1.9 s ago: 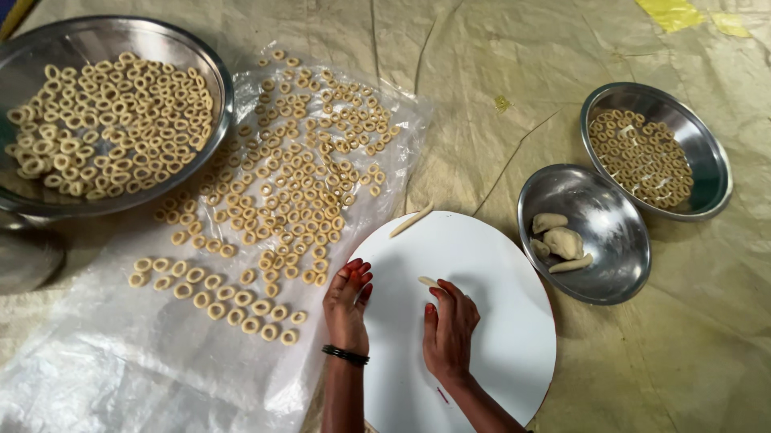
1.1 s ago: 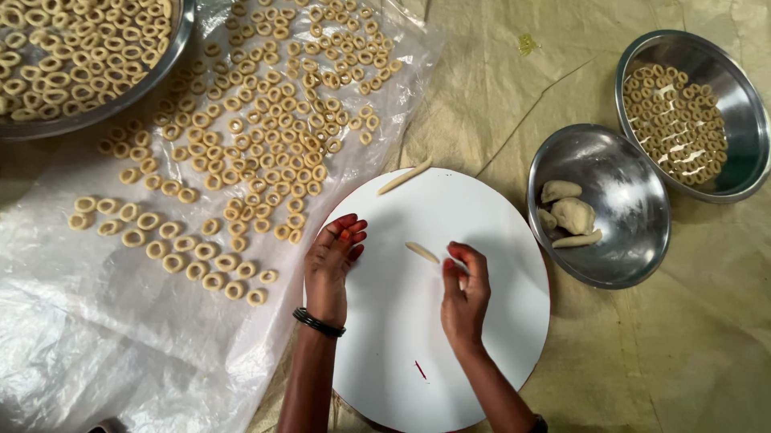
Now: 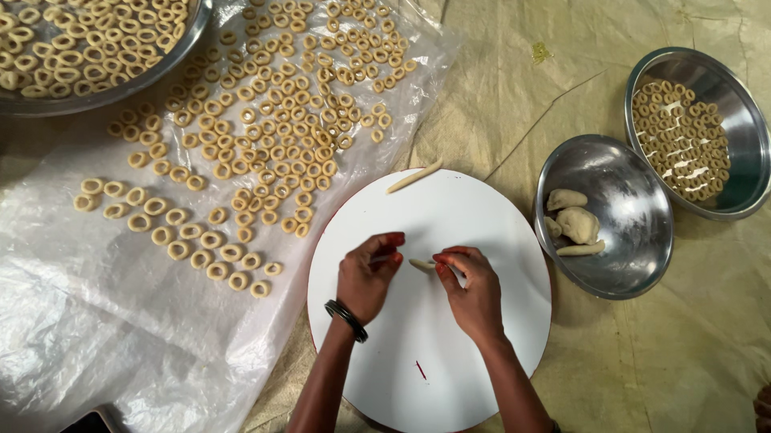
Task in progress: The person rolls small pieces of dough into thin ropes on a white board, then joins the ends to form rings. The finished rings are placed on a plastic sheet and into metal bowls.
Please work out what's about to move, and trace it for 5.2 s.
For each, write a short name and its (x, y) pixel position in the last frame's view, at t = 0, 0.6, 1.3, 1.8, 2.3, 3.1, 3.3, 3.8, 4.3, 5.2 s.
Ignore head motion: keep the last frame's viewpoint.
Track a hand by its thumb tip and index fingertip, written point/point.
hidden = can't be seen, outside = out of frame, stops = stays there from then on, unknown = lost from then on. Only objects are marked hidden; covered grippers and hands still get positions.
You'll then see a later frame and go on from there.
left hand: (398, 257)/(400, 238) (366, 238)/(370, 224) (356, 234)/(358, 218) (350, 234)/(351, 216) (346, 230)/(348, 214) (346, 232)/(348, 215) (346, 232)/(349, 215) (349, 233)/(351, 216) (372, 241)/(375, 227) (425, 273)/(428, 270)
right hand: (438, 264)/(435, 255) (431, 227)/(452, 193) (404, 238)/(418, 197) (382, 281)/(388, 231) (386, 233)/(402, 183) (391, 253)/(397, 206) (382, 289)/(384, 242) (450, 215)/(459, 189) (459, 272)/(462, 257) (449, 268)/(446, 258)

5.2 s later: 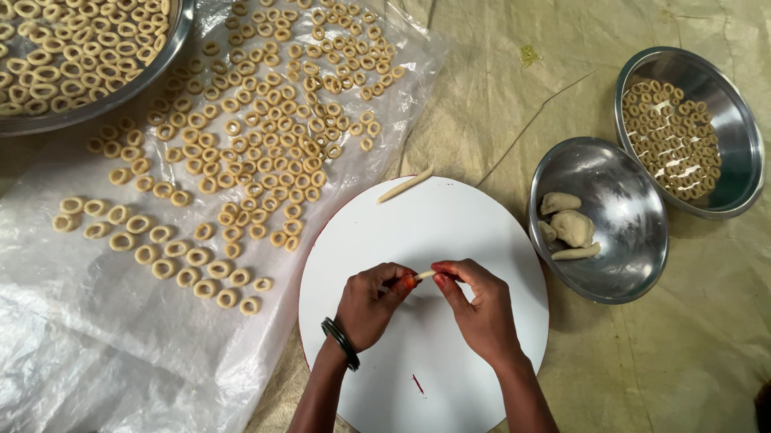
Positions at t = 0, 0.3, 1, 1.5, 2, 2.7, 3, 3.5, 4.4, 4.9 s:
right hand: (435, 277)/(431, 267) (436, 276)/(432, 266) (424, 285)/(422, 279) (426, 290)/(427, 279) (426, 289)/(431, 278) (425, 293)/(426, 283) (422, 288)/(426, 271) (431, 291)/(430, 271) (432, 283)/(425, 269) (426, 285)/(423, 276)

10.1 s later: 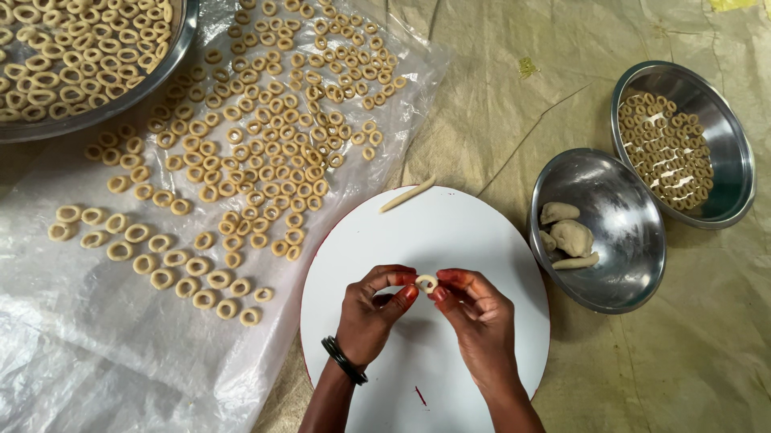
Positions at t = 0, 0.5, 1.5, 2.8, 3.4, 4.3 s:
short dough piece shaped into a ring: (425, 284) (419, 285) (422, 286) (419, 295) (415, 296) (413, 302)
left hand: (414, 290)/(418, 285) (416, 292)/(417, 289) (416, 295)/(423, 286) (358, 267)/(393, 240) (350, 262)/(396, 238) (359, 268)/(402, 241)
right hand: (437, 291)/(437, 277) (435, 292)/(429, 281) (437, 294)/(432, 283) (410, 310)/(418, 281) (410, 316)/(417, 280) (409, 318)/(409, 288)

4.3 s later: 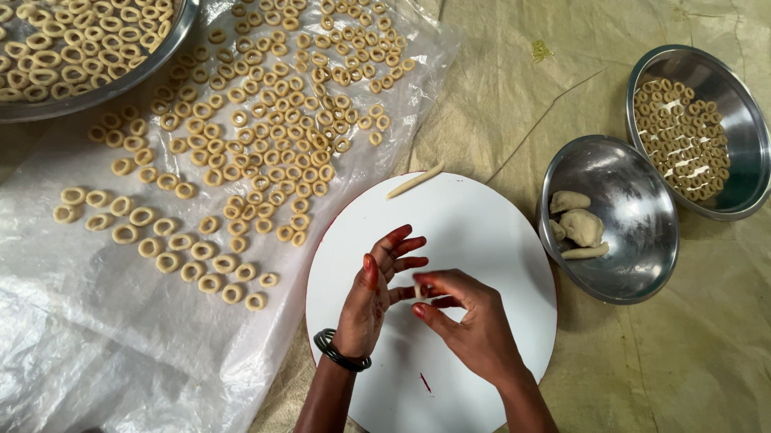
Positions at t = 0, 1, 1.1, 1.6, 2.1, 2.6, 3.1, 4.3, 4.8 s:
short dough piece shaped into a ring: (419, 292) (420, 296) (420, 297) (422, 298) (423, 296) (425, 270) (435, 275) hidden (31, 256)
left hand: (365, 257)/(409, 230) (362, 257)/(414, 232) (362, 256)/(415, 231) (363, 256)/(415, 231) (367, 259)/(417, 233) (379, 248)/(420, 250) (386, 249)/(418, 248) outside outside
right hand: (415, 308)/(415, 278) (415, 316)/(410, 273) (416, 311)/(412, 283) (411, 316)/(408, 282) (415, 310)/(416, 282) (426, 295)/(430, 256) (442, 281)/(447, 266) (163, 291)/(163, 279) (37, 245)/(32, 239)

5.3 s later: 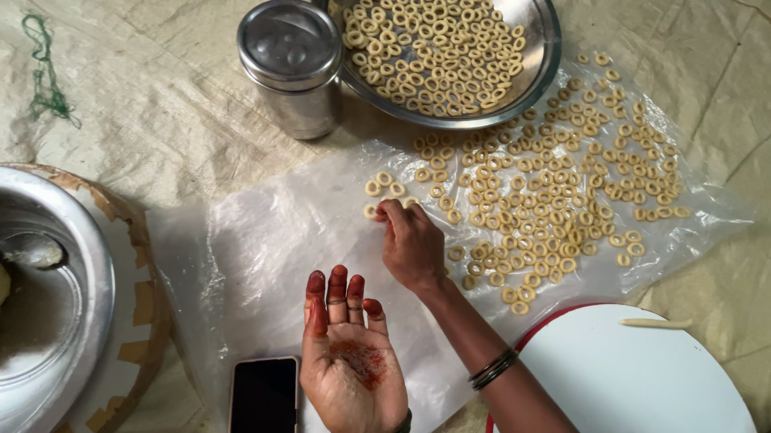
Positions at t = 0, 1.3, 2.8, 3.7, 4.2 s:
long dough rope: (655, 324) (655, 324) (638, 413) (588, 392) (591, 366)
left hand: (311, 310)/(321, 275) (545, 313)/(546, 302) (565, 322)/(566, 304) (568, 325)/(569, 305) (569, 326)/(571, 306)
right hand: (389, 221)/(383, 209) (662, 397)/(661, 384) (573, 360)/(602, 327) (597, 377)/(617, 345) (613, 334)/(655, 322)

